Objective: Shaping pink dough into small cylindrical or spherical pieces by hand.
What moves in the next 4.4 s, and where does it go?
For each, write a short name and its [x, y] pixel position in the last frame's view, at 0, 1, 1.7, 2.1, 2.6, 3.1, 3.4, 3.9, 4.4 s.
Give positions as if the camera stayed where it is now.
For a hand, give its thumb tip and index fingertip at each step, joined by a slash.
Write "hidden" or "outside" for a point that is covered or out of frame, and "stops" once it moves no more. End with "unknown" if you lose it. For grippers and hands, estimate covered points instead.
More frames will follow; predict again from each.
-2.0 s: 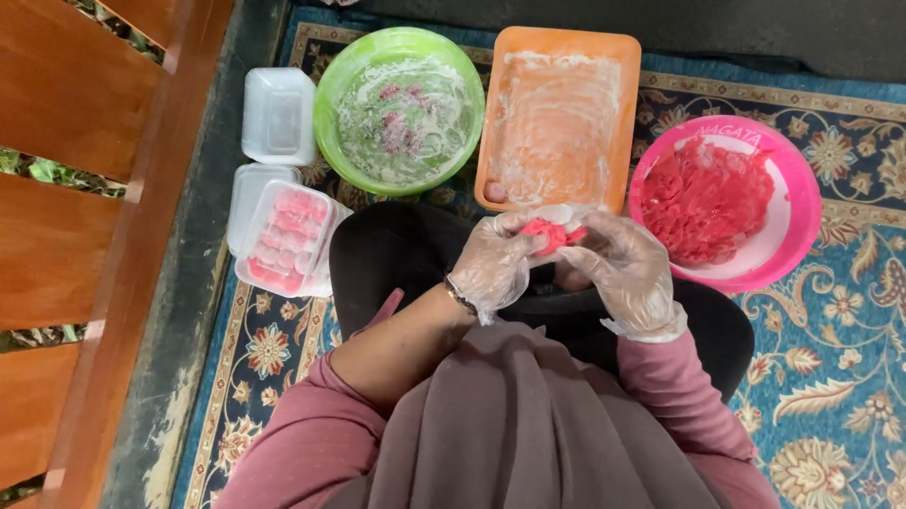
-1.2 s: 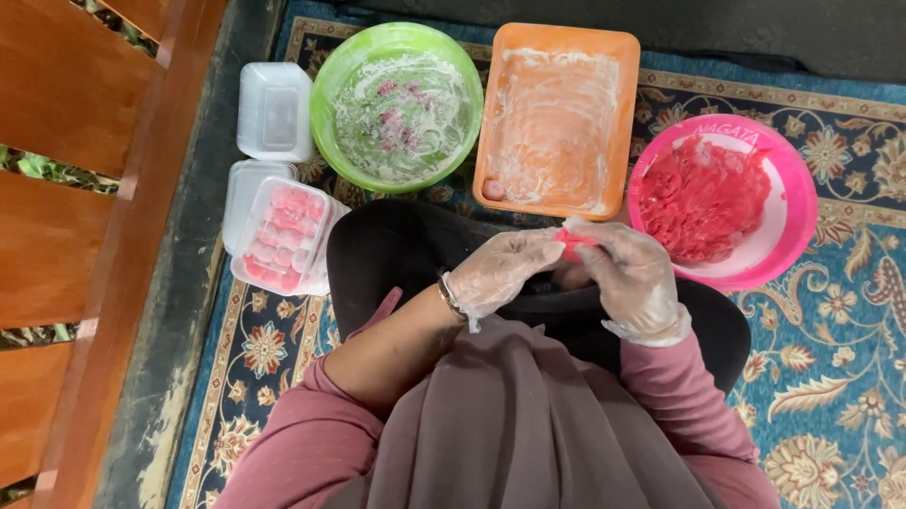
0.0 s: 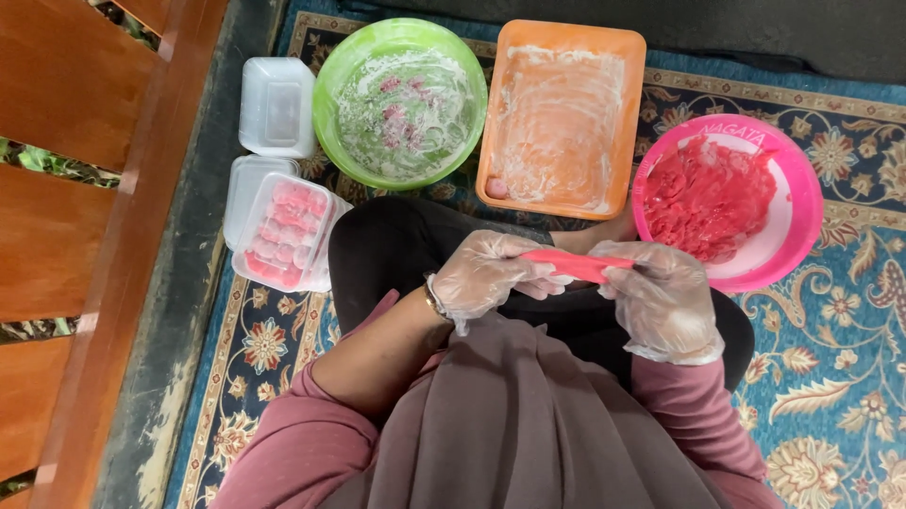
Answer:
small piece of pink dough: [576, 264] [556, 269] [558, 287] [587, 284] [545, 249] [558, 278] [563, 285] [575, 284] [587, 248]
left hand: [550, 271]/[556, 260] [560, 266]/[564, 257] [561, 293]/[562, 287] [546, 268]/[565, 267] [580, 260]/[582, 232] [567, 282]/[571, 280] [561, 284]/[559, 284] [547, 280]/[553, 274] [574, 261]/[589, 233]
right hand: [604, 275]/[599, 261] [565, 274]/[574, 268] [571, 287]/[567, 273] [617, 302]/[621, 278] [536, 284]/[555, 219] [541, 274]/[536, 242] [556, 300]/[559, 284] [608, 297]/[607, 276] [582, 249]/[606, 232]

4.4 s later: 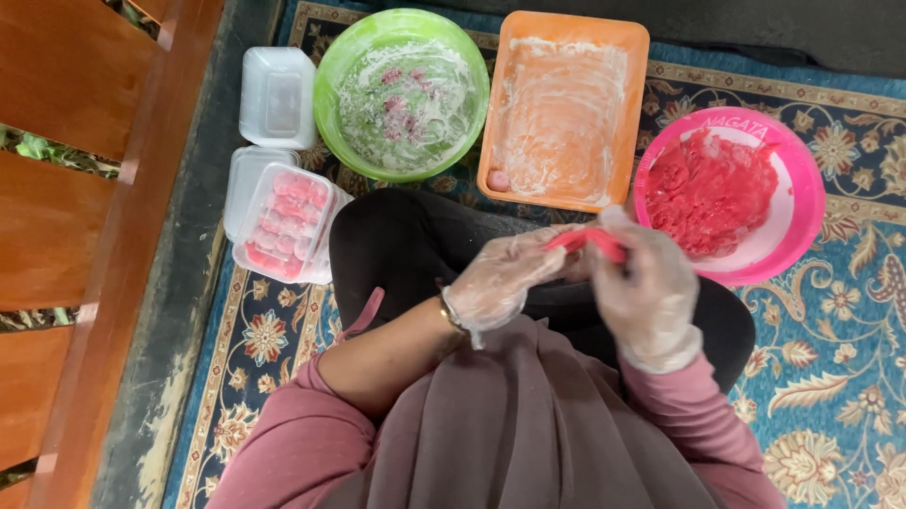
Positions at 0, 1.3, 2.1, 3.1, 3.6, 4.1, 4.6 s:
small piece of pink dough: [589, 240] [573, 282] [540, 246] [568, 267] [565, 223] [572, 257] [571, 288]
left hand: [576, 253]/[591, 226] [549, 280]/[554, 271] [562, 255]/[558, 244] [525, 255]/[529, 264] [587, 274]/[589, 203] [571, 256]/[577, 242] [565, 287]/[565, 279]
right hand: [584, 242]/[608, 225] [603, 301]/[608, 274] [569, 279]/[589, 214] [612, 284]/[613, 269] [537, 304]/[591, 213] [538, 274]/[553, 219] [567, 302]/[566, 287]

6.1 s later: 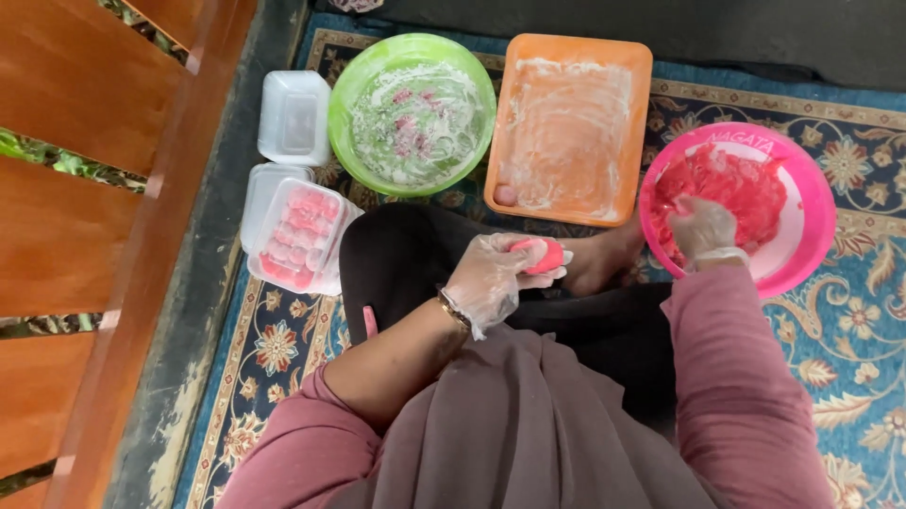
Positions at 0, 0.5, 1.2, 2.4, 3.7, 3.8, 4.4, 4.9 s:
small piece of pink dough: [539, 254] [545, 243] [537, 241] [541, 253] [549, 268] [532, 263] [563, 277] [573, 281]
left hand: [549, 244]/[553, 241] [544, 227]/[559, 230] [528, 227]/[548, 228] [539, 241]/[547, 242] [579, 280]/[576, 262] [570, 269]/[570, 259] [568, 266]/[577, 271] [553, 279]/[561, 266]
right hand: [666, 206]/[677, 192] [656, 232]/[665, 236] [700, 229]/[705, 246] [672, 239]/[667, 242] [526, 276]/[544, 263] [529, 264]/[535, 257] [555, 255]/[553, 237] [613, 299]/[609, 278]

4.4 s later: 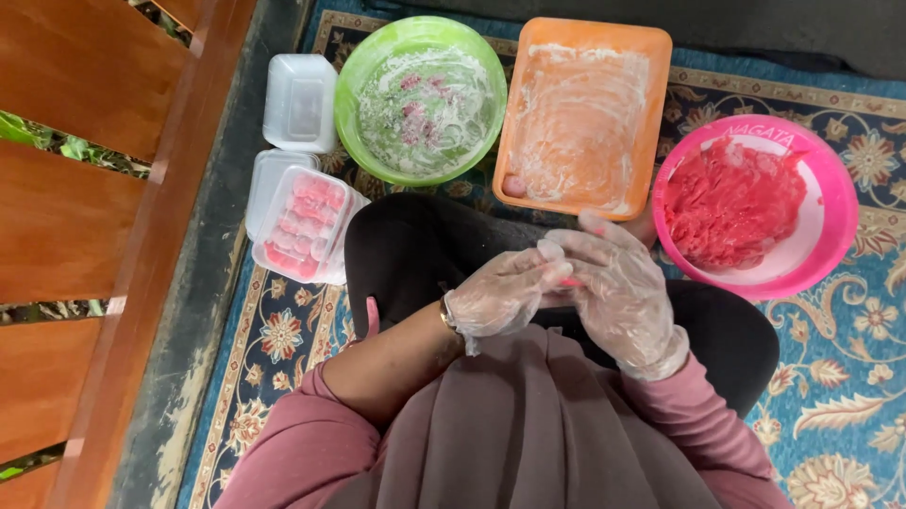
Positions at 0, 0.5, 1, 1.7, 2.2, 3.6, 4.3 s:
small piece of pink dough: [568, 280] [578, 283] [538, 233] [554, 289] [580, 292] [565, 301] [581, 256]
left hand: [573, 268]/[582, 273] [557, 280]/[566, 267] [580, 240]/[565, 209] [570, 293]/[567, 295] [535, 274]/[566, 277] [567, 309]/[567, 300] [548, 261]/[556, 250]
right hand: [560, 257]/[559, 239] [618, 303]/[615, 281] [538, 283]/[552, 271] [545, 295]/[541, 271] [613, 311]/[617, 296] [559, 314]/[556, 294] [594, 279]/[598, 246]

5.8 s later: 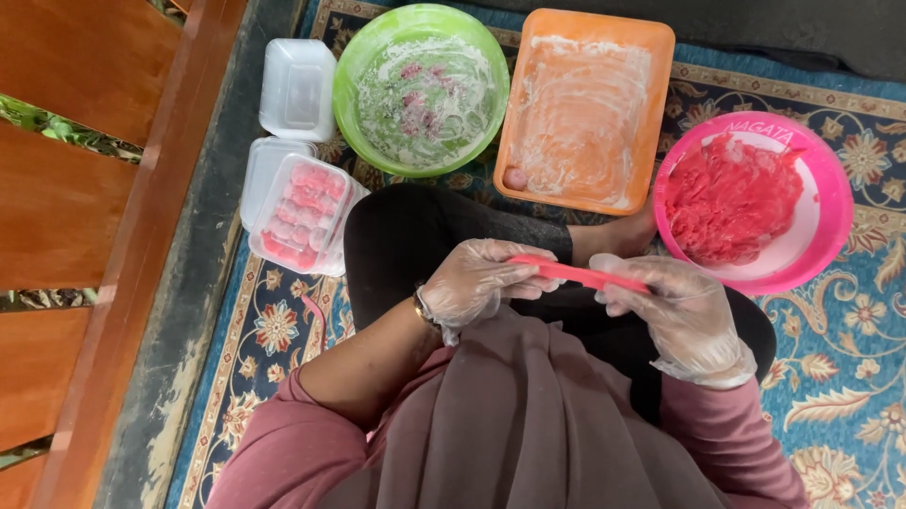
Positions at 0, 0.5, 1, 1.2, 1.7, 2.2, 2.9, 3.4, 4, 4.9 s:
small piece of pink dough: [579, 274] [555, 268] [544, 280] [556, 297] [577, 291] [547, 246] [536, 281] [528, 322] [545, 354] [610, 130]
left hand: [535, 269]/[549, 256] [581, 288]/[576, 260] [573, 289]/[570, 282] [572, 305]/[574, 295] [537, 273]/[559, 267] [568, 258]/[552, 215] [546, 284]/[553, 256] [551, 337]/[552, 284] [525, 346]/[529, 323] [567, 119]/[570, 120]
right hand: [617, 292]/[617, 271] [561, 310]/[582, 223] [547, 284]/[536, 258] [568, 308]/[560, 293] [622, 308]/[623, 287] [534, 276]/[543, 237] [544, 311]/[585, 241] [534, 323]/[529, 313] [569, 384]/[568, 355] [657, 125]/[664, 131]

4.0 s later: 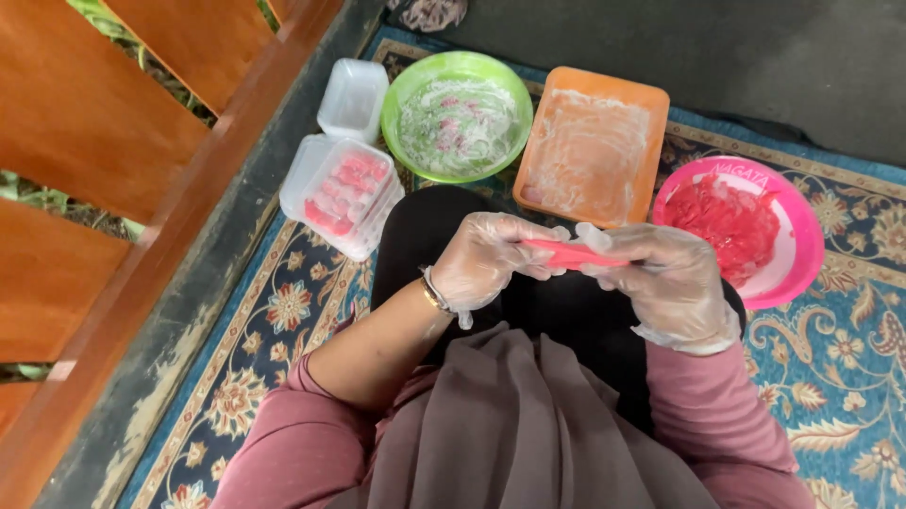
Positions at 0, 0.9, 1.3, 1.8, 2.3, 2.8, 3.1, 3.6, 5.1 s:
small piece of pink dough: [573, 254] [622, 129] [605, 111] [608, 126] [619, 129] [616, 116] [603, 123] [604, 143] [597, 138]
left hand: [556, 252]/[560, 233] [588, 116]/[590, 118] [619, 130]/[611, 119] [603, 134]/[604, 131] [606, 121]/[605, 118] [598, 113]/[600, 116] [612, 132]/[615, 131] [602, 157]/[599, 153] [609, 141]/[608, 138]
right hand: [594, 277]/[595, 247] [660, 130]/[666, 131] [622, 106]/[622, 96] [605, 120]/[610, 96] [637, 137]/[642, 123] [626, 114]/[637, 93] [605, 130]/[626, 86] [593, 134]/[597, 116] [612, 136]/[606, 116]

